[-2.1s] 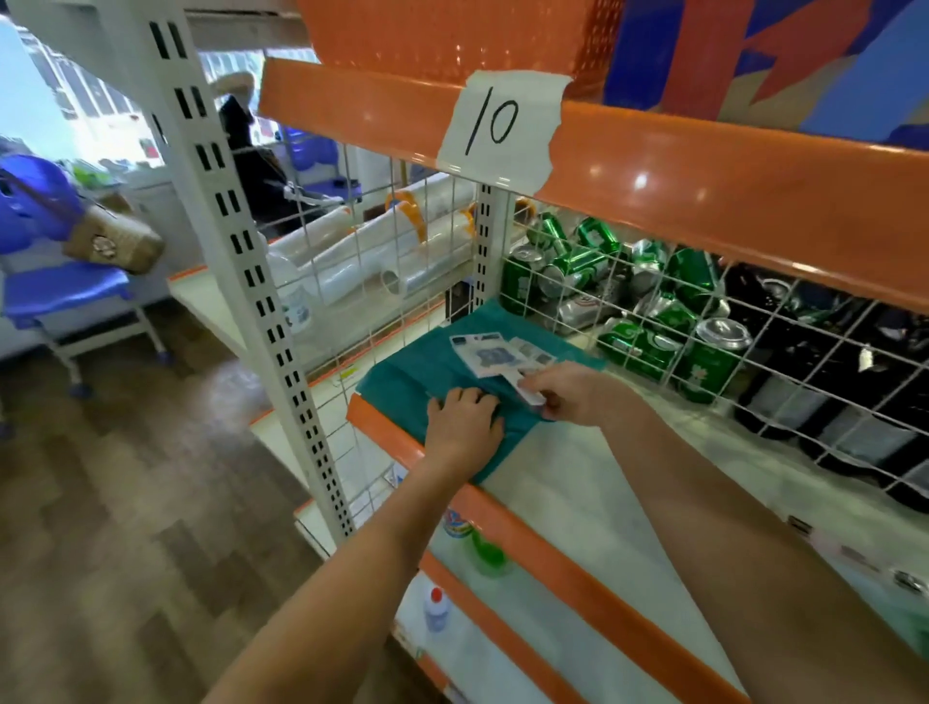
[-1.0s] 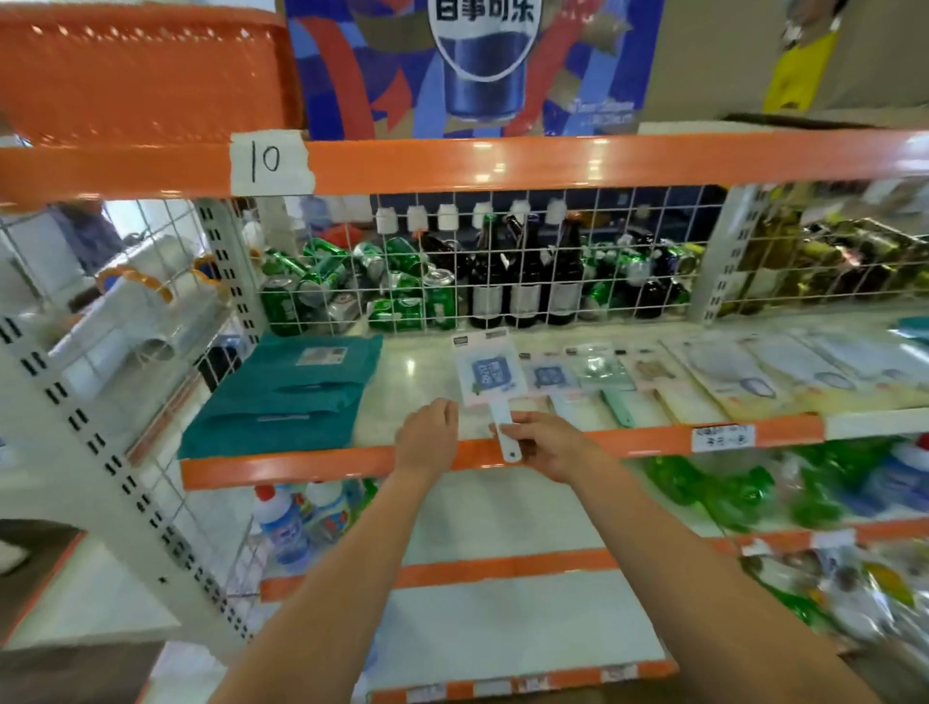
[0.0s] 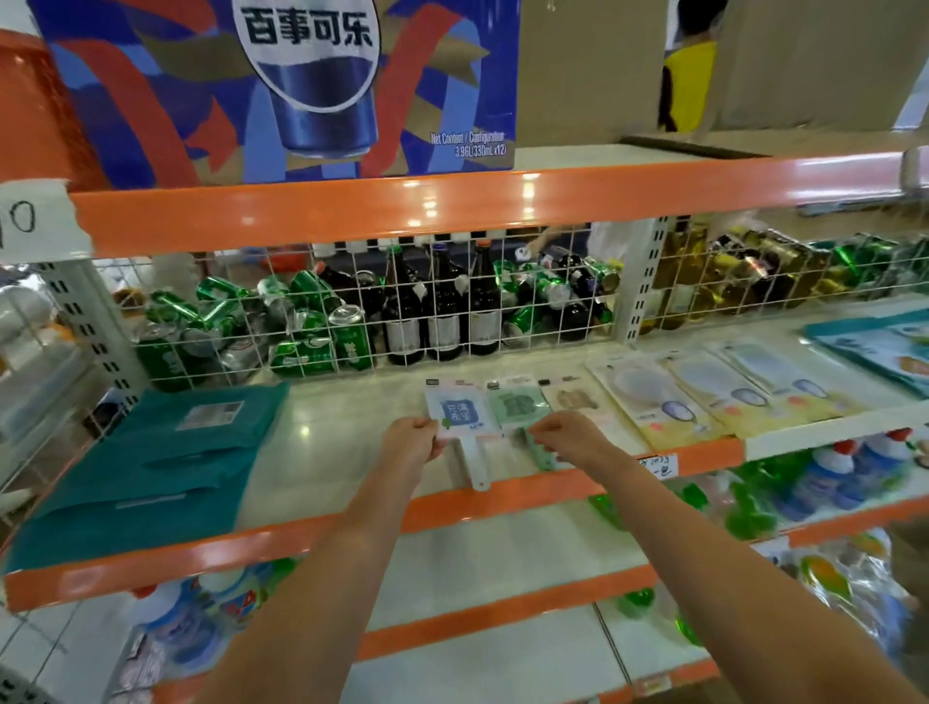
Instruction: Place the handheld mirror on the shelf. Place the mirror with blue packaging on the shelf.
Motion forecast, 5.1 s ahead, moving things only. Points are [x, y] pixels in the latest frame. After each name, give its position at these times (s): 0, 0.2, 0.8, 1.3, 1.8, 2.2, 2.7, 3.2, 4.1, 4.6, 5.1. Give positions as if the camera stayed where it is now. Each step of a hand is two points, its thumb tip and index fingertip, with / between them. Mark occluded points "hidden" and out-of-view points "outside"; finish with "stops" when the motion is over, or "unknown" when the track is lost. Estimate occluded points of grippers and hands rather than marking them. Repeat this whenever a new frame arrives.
mirror in teal pouch: [196, 424] [196, 424] [196, 424] [196, 424] [196, 424] [196, 424] [196, 424] [196, 424] [204, 400] [262, 461] [360, 552]
left hand: [433, 426]/[436, 427] [440, 417]/[446, 418] [452, 423]/[439, 419] [443, 407]/[437, 408] [361, 414]/[351, 403] [230, 460]/[216, 457] [150, 478]/[142, 469] [169, 468]/[166, 460] [180, 463]/[182, 470] [217, 510]/[229, 504] [337, 549]/[347, 532]
right hand: [535, 432]/[528, 435] [533, 414]/[526, 415] [511, 414]/[505, 419] [516, 401]/[509, 408] [422, 396]/[410, 384] [310, 426]/[298, 412] [251, 429]/[266, 420] [252, 410]/[262, 411] [251, 419]/[249, 411] [312, 488]/[315, 476] [401, 594]/[405, 568]

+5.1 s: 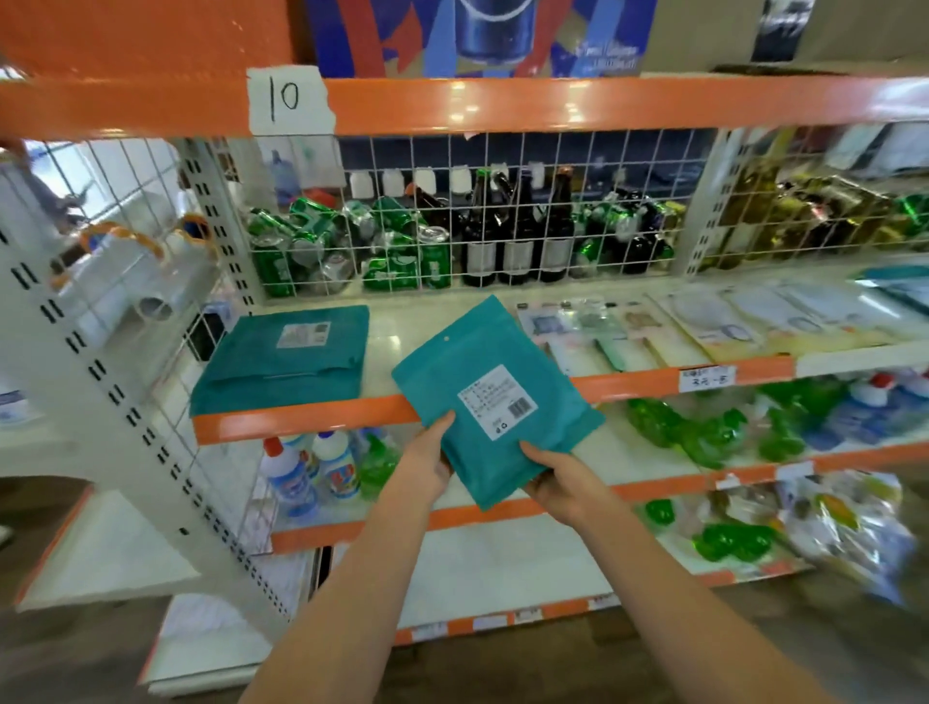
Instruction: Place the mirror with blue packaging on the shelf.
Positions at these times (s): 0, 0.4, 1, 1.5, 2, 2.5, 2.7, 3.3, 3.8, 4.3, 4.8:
mirror in teal pouch: [496, 401] [512, 425] [526, 372] [679, 407] [862, 487] outside outside outside outside outside outside
left hand: [459, 412]/[462, 403] [485, 427]/[479, 416] [558, 389]/[540, 390] [585, 369]/[577, 368] [755, 418]/[737, 430] outside outside outside outside outside outside
right hand: [515, 446]/[517, 428] [580, 462]/[604, 438] [576, 426]/[565, 389] [730, 421]/[727, 420] outside/[923, 525] outside outside outside outside outside outside

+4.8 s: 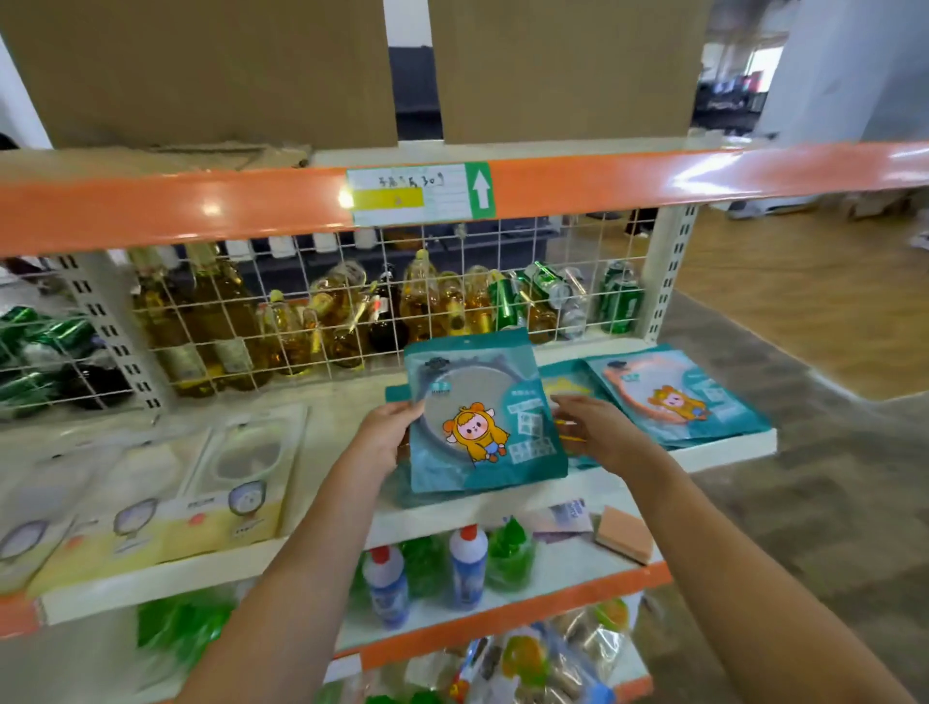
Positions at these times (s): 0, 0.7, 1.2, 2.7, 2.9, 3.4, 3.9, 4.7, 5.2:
mirror in teal pouch: [480, 411] [457, 436] [453, 422] stops
left hand: [429, 407]/[428, 411] [400, 423]/[389, 431] [401, 426]/[383, 421] outside outside outside outside outside outside
right hand: [555, 400]/[545, 402] [536, 407]/[520, 401] [513, 414]/[506, 406] outside outside outside outside outside outside

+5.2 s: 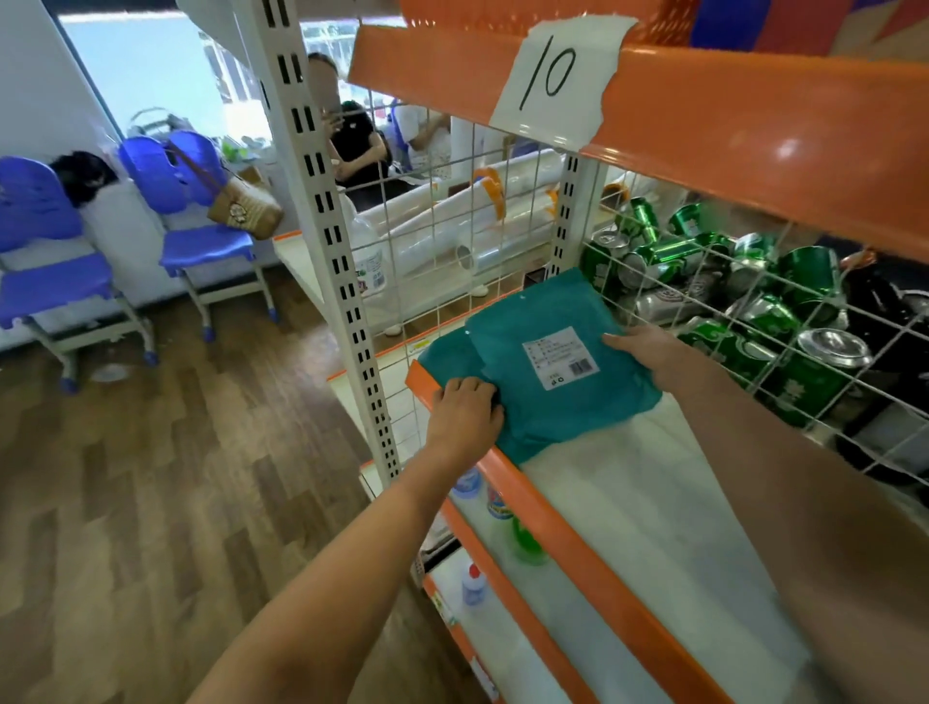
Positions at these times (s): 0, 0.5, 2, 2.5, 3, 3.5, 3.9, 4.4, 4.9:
mirror in teal pouch: [562, 363] [602, 413] outside outside hidden hidden hidden hidden hidden
left hand: [497, 397]/[492, 389] [488, 422]/[492, 412] outside outside unknown
right hand: [595, 341]/[597, 346] [655, 421]/[649, 428] unknown

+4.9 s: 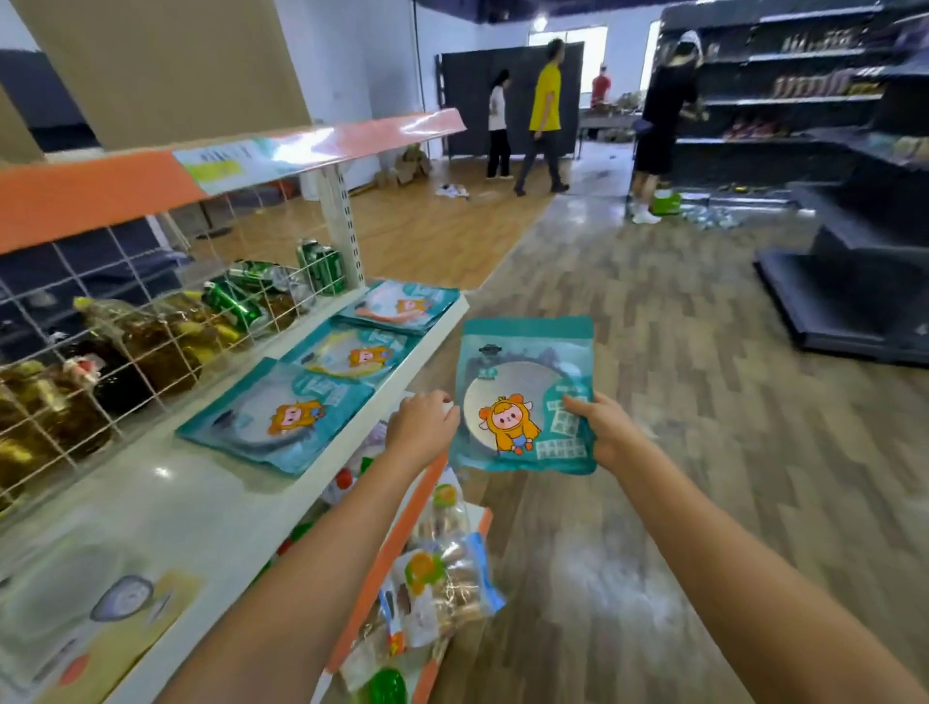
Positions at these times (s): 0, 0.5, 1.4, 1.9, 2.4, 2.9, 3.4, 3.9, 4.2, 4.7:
mirror in teal pouch: [524, 395] [517, 347] [365, 318] [348, 356] [343, 371] [343, 371] [343, 371] hidden hidden hidden
left hand: [449, 406]/[445, 418] [473, 344]/[481, 350] [344, 323]/[348, 324] [334, 348]/[331, 350] [334, 361]/[312, 373] [318, 364]/[290, 367] [127, 586]/[46, 631] unknown
right hand: [559, 405]/[558, 401] [550, 342]/[549, 340] [413, 278]/[415, 276] [388, 288]/[375, 292] [382, 301]/[371, 304] [347, 323]/[330, 326] [168, 513]/[127, 519] outside unknown

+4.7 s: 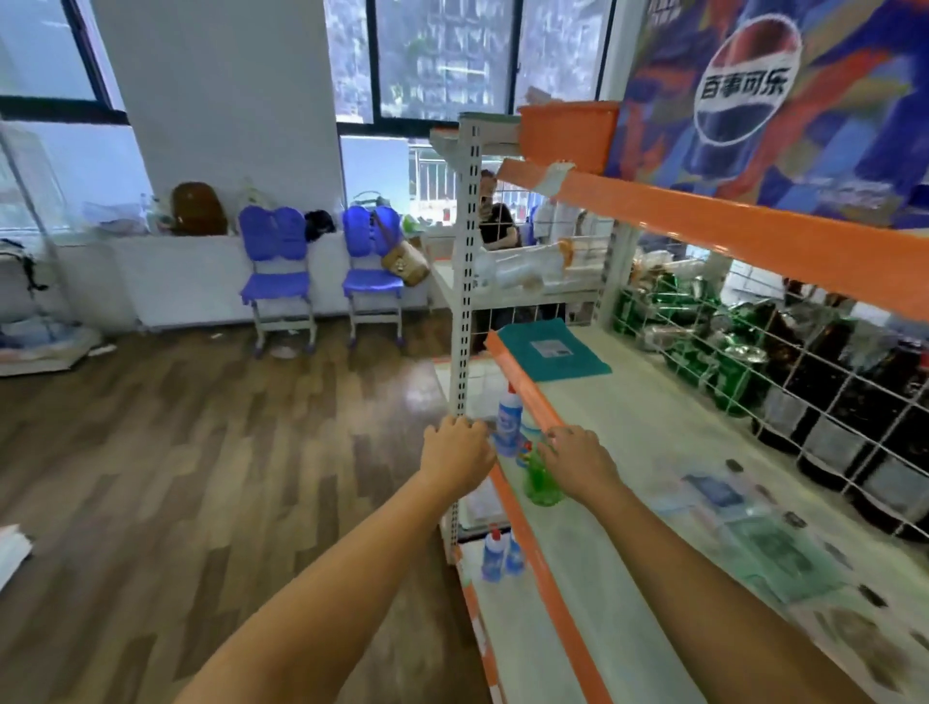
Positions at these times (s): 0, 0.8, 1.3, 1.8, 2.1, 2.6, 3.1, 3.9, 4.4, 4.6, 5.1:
mirror in teal pouch: [552, 350] [552, 350] [552, 350] [566, 341] [590, 343] [606, 373] [586, 473] [552, 463] [562, 387] [576, 378] [576, 492]
left hand: [489, 438]/[479, 431] [508, 350]/[506, 347] [518, 337]/[516, 344] [523, 334]/[524, 329] [534, 331]/[538, 323] [550, 361]/[560, 353] [557, 435]/[569, 432] [537, 453]/[549, 461] [564, 405]/[568, 418] [555, 433]/[580, 431] [545, 469]/[587, 492]
right hand: [543, 440]/[553, 434] [565, 345]/[577, 349] [570, 337]/[584, 348] [597, 330]/[606, 336] [630, 340]/[642, 353] [658, 394]/[675, 411] [641, 520]/[652, 536] [612, 516]/[626, 535] [582, 401]/[619, 429] [572, 395]/[620, 427] [624, 560]/[623, 548]

